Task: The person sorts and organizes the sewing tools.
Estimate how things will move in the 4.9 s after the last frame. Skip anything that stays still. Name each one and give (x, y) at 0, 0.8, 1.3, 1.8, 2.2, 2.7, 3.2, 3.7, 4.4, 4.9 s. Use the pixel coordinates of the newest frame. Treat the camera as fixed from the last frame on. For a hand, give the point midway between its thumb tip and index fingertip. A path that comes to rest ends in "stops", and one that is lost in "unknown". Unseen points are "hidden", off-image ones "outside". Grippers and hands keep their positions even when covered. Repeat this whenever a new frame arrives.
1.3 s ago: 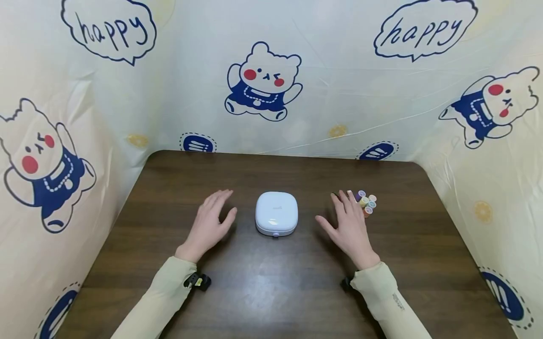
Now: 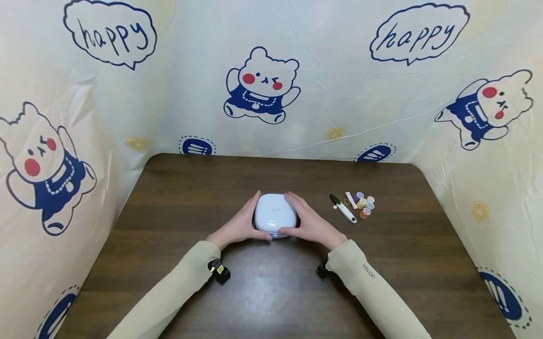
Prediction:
right hand: (274, 212) (275, 212) (275, 214) (275, 213) (274, 214) (276, 211) (277, 209) (282, 204) (291, 189) (291, 184)

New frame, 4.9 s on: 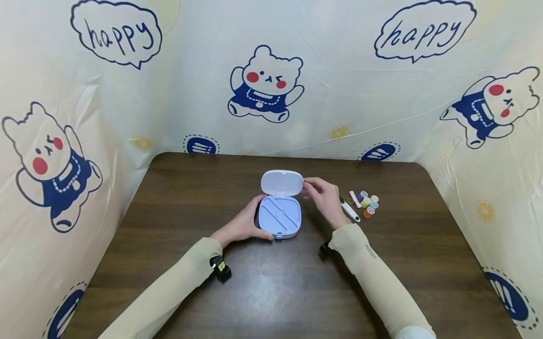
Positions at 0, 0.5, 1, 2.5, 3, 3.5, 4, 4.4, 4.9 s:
right hand: (294, 183) (294, 180) (294, 178) (279, 220) (279, 223) (279, 221) (279, 221) (280, 220) (291, 217)

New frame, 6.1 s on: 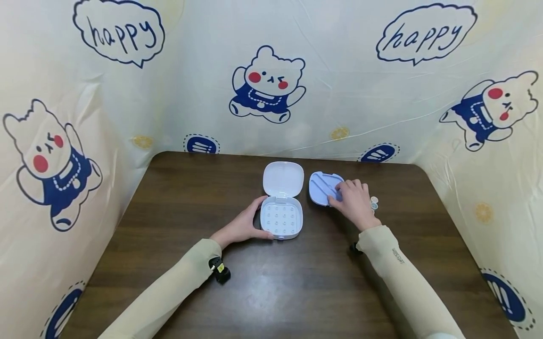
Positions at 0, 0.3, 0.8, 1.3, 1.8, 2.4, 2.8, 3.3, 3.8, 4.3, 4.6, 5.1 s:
lavender divided insert tray: (326, 189) (322, 183) stops
right hand: (325, 193) (320, 187) (317, 184) (315, 184) (316, 185) (321, 184) (326, 189) (331, 199) (344, 206) (357, 212) (366, 212) (366, 215)

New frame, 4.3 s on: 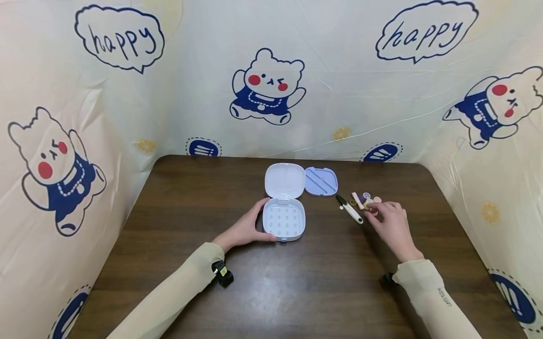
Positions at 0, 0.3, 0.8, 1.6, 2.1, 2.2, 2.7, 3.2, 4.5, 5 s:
orange thread spool: hidden (372, 214) (372, 214) (370, 214) (370, 214) (370, 214) (370, 215) (367, 213) (335, 210) (328, 209)
right hand: (359, 212) (369, 213) (369, 216) (363, 213) (364, 213) (364, 213) (364, 214) (361, 214) (329, 211) (321, 210)

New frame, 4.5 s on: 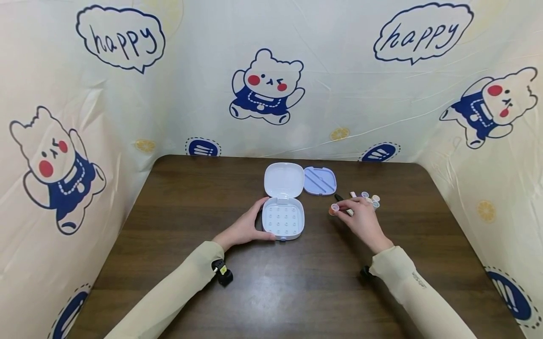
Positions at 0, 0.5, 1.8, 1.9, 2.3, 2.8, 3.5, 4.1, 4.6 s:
orange thread spool: (333, 209) (327, 209) (304, 207) (303, 207) (301, 208) (293, 209) (279, 205) (274, 206) (272, 206)
right hand: (328, 210) (320, 209) (296, 208) (295, 208) (293, 209) (285, 208) (270, 206) (265, 207) (264, 206)

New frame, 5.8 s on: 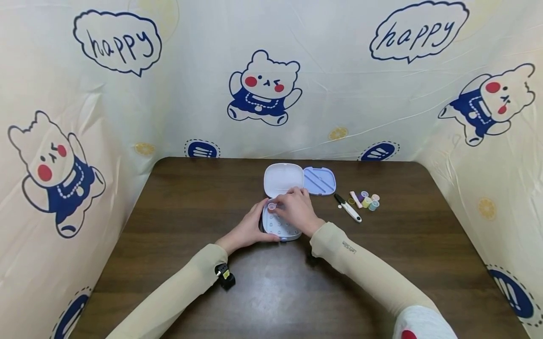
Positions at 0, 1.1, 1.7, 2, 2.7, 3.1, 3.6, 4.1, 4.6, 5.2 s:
right hand: (265, 208) (293, 206) (313, 209) (324, 209) (351, 210) (362, 210) (371, 208) stops

